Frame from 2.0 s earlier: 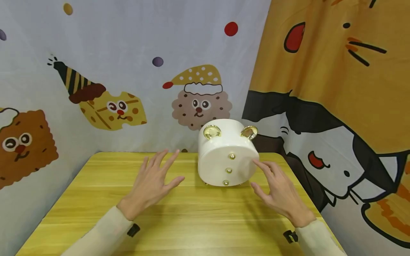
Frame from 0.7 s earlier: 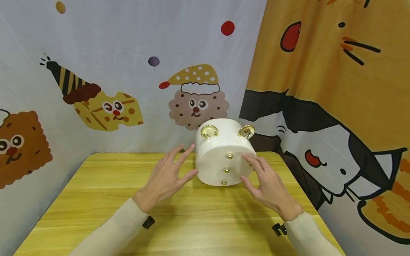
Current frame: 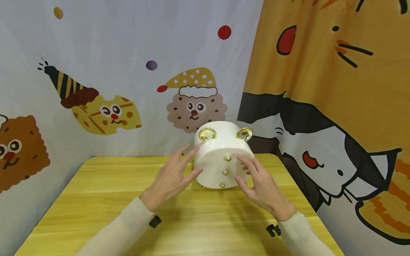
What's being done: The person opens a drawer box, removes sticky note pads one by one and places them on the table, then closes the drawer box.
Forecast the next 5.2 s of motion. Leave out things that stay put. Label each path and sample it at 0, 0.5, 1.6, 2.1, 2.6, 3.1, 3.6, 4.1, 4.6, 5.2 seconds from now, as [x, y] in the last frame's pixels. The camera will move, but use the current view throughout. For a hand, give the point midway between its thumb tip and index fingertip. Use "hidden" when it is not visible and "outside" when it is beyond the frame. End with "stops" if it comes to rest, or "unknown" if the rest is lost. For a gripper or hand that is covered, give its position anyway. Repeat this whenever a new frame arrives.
left hand: [201, 158] [204, 155] [210, 150] stops
right hand: [238, 169] [235, 168] [228, 161] [227, 161] [226, 160] [227, 160] [227, 161] [227, 161] [228, 163] [228, 165]

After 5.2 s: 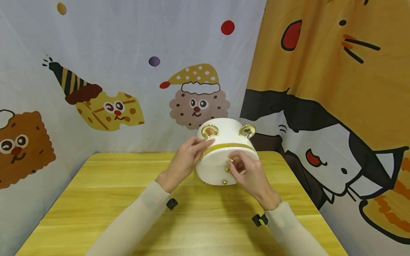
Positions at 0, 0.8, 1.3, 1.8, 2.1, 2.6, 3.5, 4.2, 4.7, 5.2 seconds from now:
white drawer with gold knob: [230, 155] [231, 156] [231, 157] [231, 158] [231, 158] [231, 160] [231, 162] [232, 165] [233, 167] [233, 169]
right hand: [231, 162] [231, 165] [232, 167] [232, 169] [232, 170] [232, 173] [233, 178] [235, 183] [237, 187] [237, 191]

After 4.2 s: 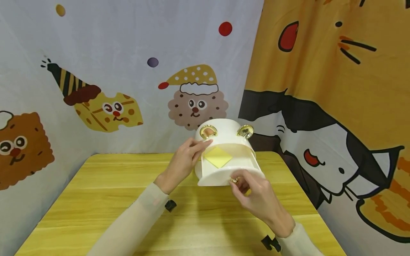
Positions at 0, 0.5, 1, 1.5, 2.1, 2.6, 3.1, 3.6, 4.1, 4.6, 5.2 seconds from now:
right hand: [233, 183] [235, 187] [236, 191] [237, 195] [237, 197] [237, 198] [239, 197] [240, 195] [246, 187] [245, 173] [239, 162]

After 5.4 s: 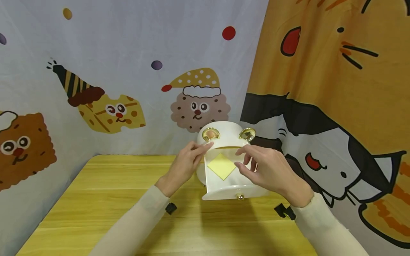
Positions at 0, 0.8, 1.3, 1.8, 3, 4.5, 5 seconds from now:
right hand: [239, 162] [230, 160] [225, 161] [224, 167] [223, 174] stops

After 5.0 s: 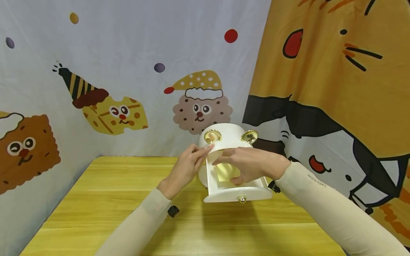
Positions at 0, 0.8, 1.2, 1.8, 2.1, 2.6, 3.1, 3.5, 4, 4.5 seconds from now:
yellow sticky note pad: [226, 171] [228, 166] [233, 164] [243, 161] [249, 160] [257, 159] [263, 159] [266, 160] [267, 162] [268, 167]
right hand: [224, 175] [224, 169] [228, 167] [240, 163] [246, 160] [256, 160] [261, 160] [264, 160] [265, 162] [265, 167]

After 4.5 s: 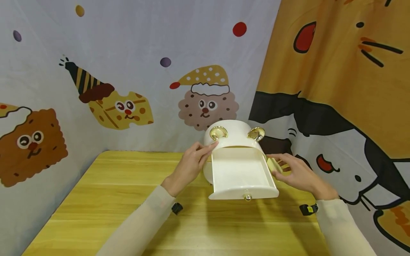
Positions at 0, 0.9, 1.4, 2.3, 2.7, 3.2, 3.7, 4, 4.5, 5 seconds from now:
yellow sticky note pad: [274, 166] [278, 179] [281, 178] stops
right hand: [271, 165] [272, 178] [280, 178] [283, 178] [283, 179] [283, 179] [284, 177] [284, 173] [286, 167] [284, 165]

